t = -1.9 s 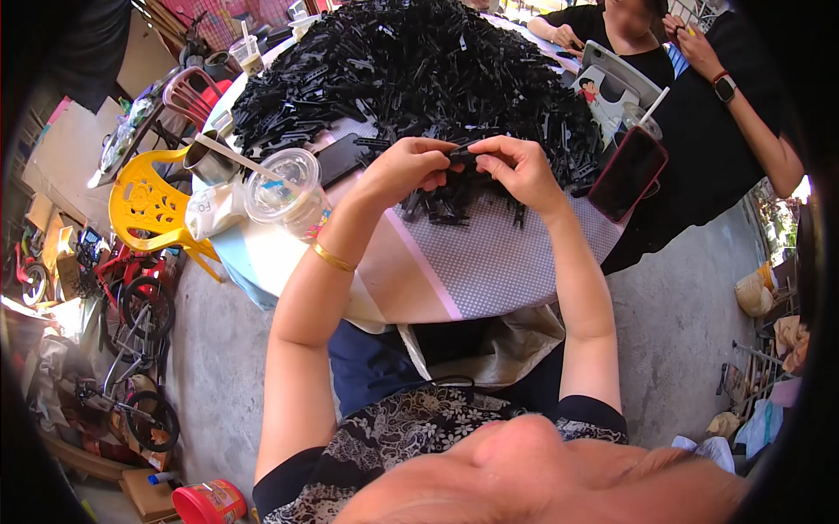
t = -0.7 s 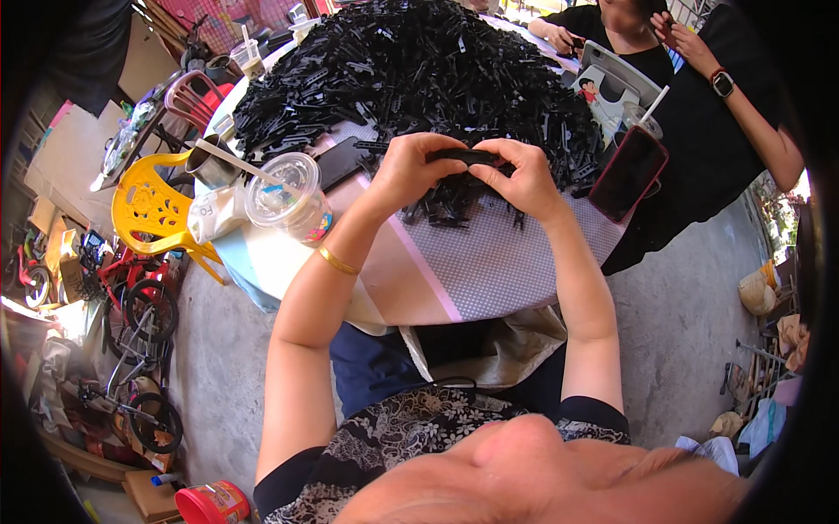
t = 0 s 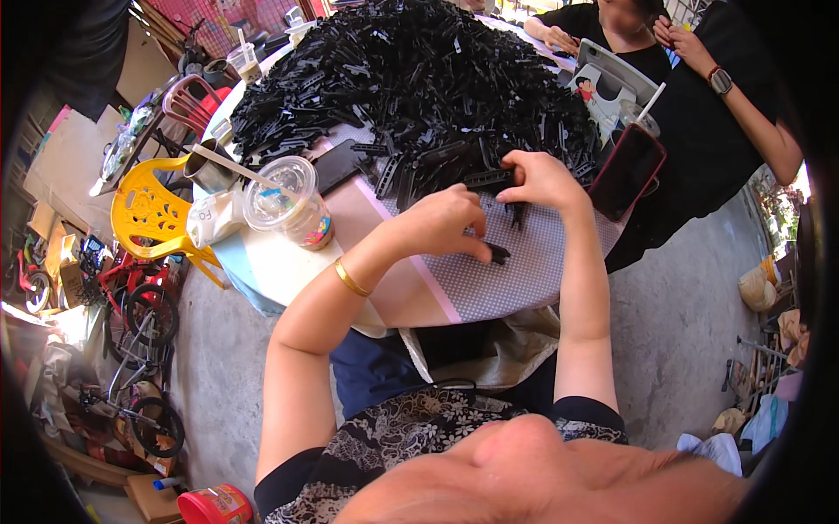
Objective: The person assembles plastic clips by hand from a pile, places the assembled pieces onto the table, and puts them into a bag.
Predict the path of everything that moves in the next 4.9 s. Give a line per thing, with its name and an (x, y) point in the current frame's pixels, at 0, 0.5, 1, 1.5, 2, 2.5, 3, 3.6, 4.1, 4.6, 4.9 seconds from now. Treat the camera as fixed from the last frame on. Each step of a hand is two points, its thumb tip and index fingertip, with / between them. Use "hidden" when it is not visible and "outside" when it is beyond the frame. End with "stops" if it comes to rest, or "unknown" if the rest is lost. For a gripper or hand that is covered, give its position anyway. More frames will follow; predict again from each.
black plastic clip: (490, 250) (473, 271) stops
black plastic clip: hidden (474, 158) (463, 161) (465, 151) (473, 155) (475, 155) (477, 160) (485, 262) stops
left hand: (478, 252)/(479, 231) (462, 171)/(458, 154) (469, 172)/(462, 145) (458, 160)/(456, 131) (462, 166)/(467, 143) (464, 167)/(466, 146) (468, 172)/(474, 152) (437, 151)/(429, 132) (455, 163)/(453, 151) (453, 157)/(455, 148) (453, 162)/(457, 139)
right hand: (503, 196)/(509, 172) (495, 160)/(494, 138) (467, 165)/(467, 128) (473, 166)/(478, 132) (474, 173)/(484, 145) (475, 172)/(480, 150) (516, 134)/(489, 138) (480, 159)/(484, 147) (485, 148)/(480, 142) (481, 162)/(471, 154) (468, 168)/(472, 147)

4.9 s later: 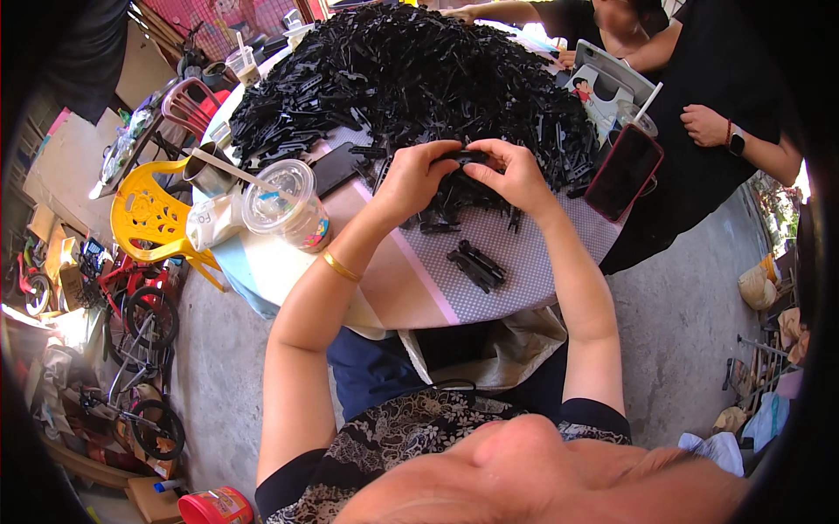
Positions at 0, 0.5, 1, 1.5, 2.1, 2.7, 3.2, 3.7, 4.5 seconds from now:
black plastic clip: (464, 157) (469, 158) (484, 249) (480, 243) stops
black plastic clip: hidden hidden hidden hidden (461, 154) (461, 155) (468, 161) (491, 226) (491, 226)
left hand: (451, 164)/(455, 142) (459, 168)/(459, 149) (483, 261)/(486, 244) (465, 188)/(470, 177) (455, 144)/(458, 147) (461, 167)/(457, 147) (460, 171)/(460, 150) (477, 214)/(473, 208) (454, 159)/(454, 136)
right hand: (466, 170)/(470, 149) (471, 167)/(475, 147) (480, 204)/(476, 185) (494, 153)/(499, 150) (480, 149)/(482, 148) (471, 169)/(476, 138) (477, 170)/(480, 151) (479, 210)/(481, 189) (475, 150)/(475, 144)

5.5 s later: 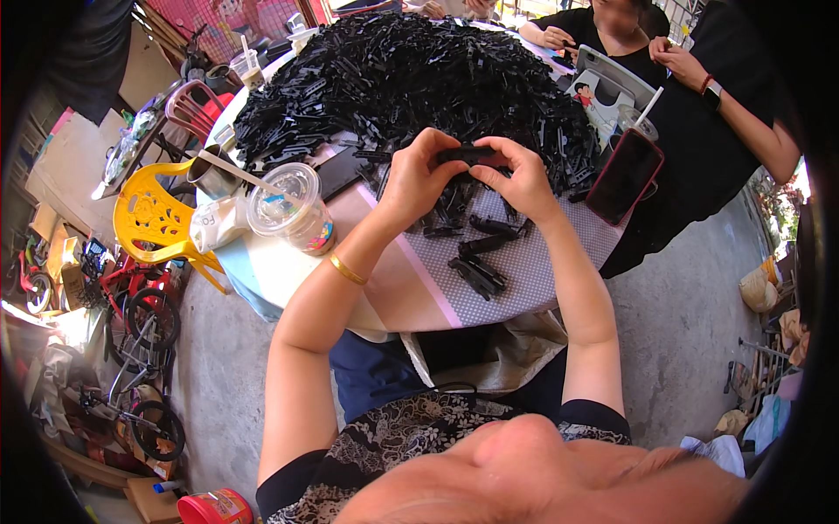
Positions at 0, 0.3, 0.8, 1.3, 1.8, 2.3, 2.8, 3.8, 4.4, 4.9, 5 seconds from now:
black plastic clip: (467, 155) (471, 159) (487, 218) (474, 170) (488, 254) stops
left hand: (461, 163)/(452, 146) (460, 167)/(454, 149) (480, 229)/(489, 214) (469, 179)/(471, 162) (487, 257)/(491, 243) (439, 172)/(441, 157) (463, 211)/(464, 193) (455, 149)/(452, 143) (461, 165)/(459, 145) (461, 169)/(465, 149) (461, 171)/(464, 152)
right hand: (472, 171)/(479, 142) (476, 172)/(483, 152) (504, 145)/(514, 155) (484, 185)/(486, 168) (505, 190)/(521, 192) (491, 172)/(495, 167) (482, 170)/(486, 161) (470, 171)/(467, 149) (472, 176)/(476, 149) (472, 175)/(478, 157) (484, 167)/(477, 158)

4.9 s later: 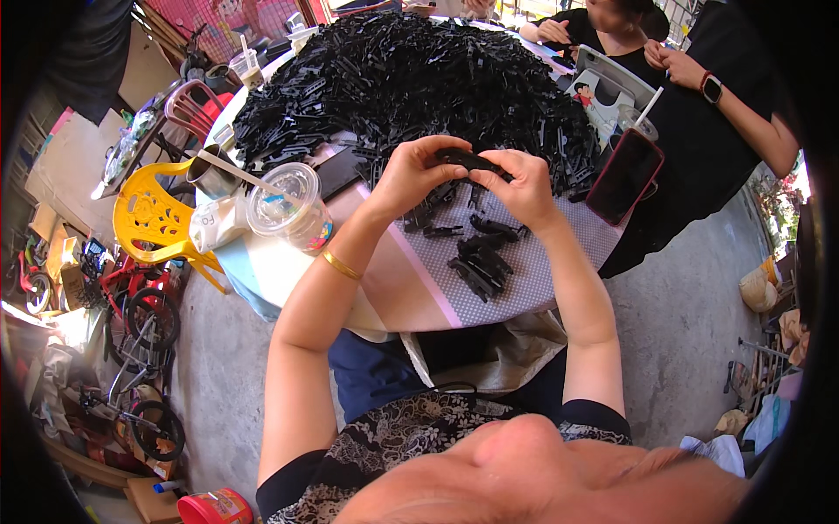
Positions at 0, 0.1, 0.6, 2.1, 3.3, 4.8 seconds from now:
black plastic clip: (471, 161) (469, 161) (472, 294) stops
black plastic clip: hidden hidden hidden (465, 152) (487, 233) (504, 260)
left hand: (461, 168)/(465, 148) (461, 171)/(465, 152) (461, 190)/(465, 185) (460, 164)/(458, 139) (481, 243)/(493, 223) (464, 170)/(465, 157)
right hand: (473, 175)/(478, 156) (485, 167)/(477, 158) (485, 209)/(475, 197) (478, 160)/(478, 149) (492, 151)/(490, 145) (491, 168)/(485, 179)

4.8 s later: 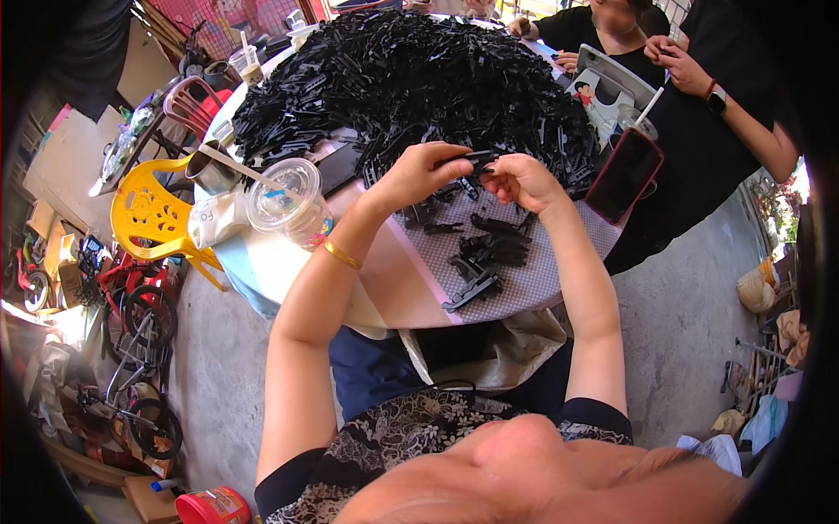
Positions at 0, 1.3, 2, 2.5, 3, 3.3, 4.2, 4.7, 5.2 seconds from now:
black plastic clip: (475, 160) (468, 164) (503, 244) (503, 244) (503, 244) (503, 244) hidden hidden hidden
black plastic clip: hidden hidden hidden (460, 158) (466, 158) (467, 156) (495, 247) stops
left hand: (463, 167)/(464, 155) (459, 176)/(462, 154) (412, 148)/(406, 143) (431, 133)/(436, 129) (455, 164)/(453, 147) (453, 166)/(455, 148) (479, 218)/(477, 204) (371, 145)/(372, 143) (445, 153)/(451, 139)
right hand: (490, 165)/(484, 176) (474, 175)/(474, 156) (467, 195)/(461, 172) (472, 168)/(472, 152) (472, 165)/(475, 143) (470, 172)/(477, 144) (469, 185)/(475, 173) (465, 182)/(460, 169) (467, 162)/(459, 149)

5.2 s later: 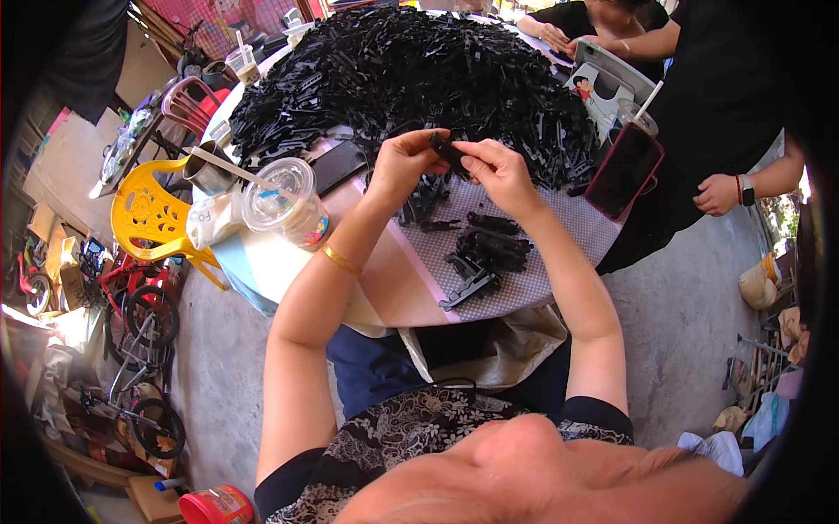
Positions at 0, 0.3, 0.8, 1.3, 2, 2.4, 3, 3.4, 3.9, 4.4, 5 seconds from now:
black plastic clip: (448, 153) (456, 153) (463, 154) (466, 155) (450, 244) stops
black plastic clip: hidden hidden hidden hidden hidden hidden (458, 152) (459, 150) (460, 151) (466, 156) (438, 233)
left hand: (443, 149)/(449, 136) (451, 156)/(450, 138) (451, 161)/(452, 139) (452, 166)/(454, 138) (427, 199)/(411, 136) (427, 162)/(425, 130) (446, 161)/(438, 145) (457, 161)/(452, 137) (450, 158)/(450, 134) (452, 163)/(458, 141) (420, 183)/(431, 175)
right hand: (465, 159)/(457, 146) (466, 163)/(462, 147) (462, 171)/(469, 145) (467, 169)/(474, 152) (468, 237)/(465, 233) (451, 194)/(458, 166) (481, 146)/(477, 133) (469, 158)/(472, 146) (467, 168)/(472, 141) (468, 170)/(475, 148) (469, 181)/(465, 170)

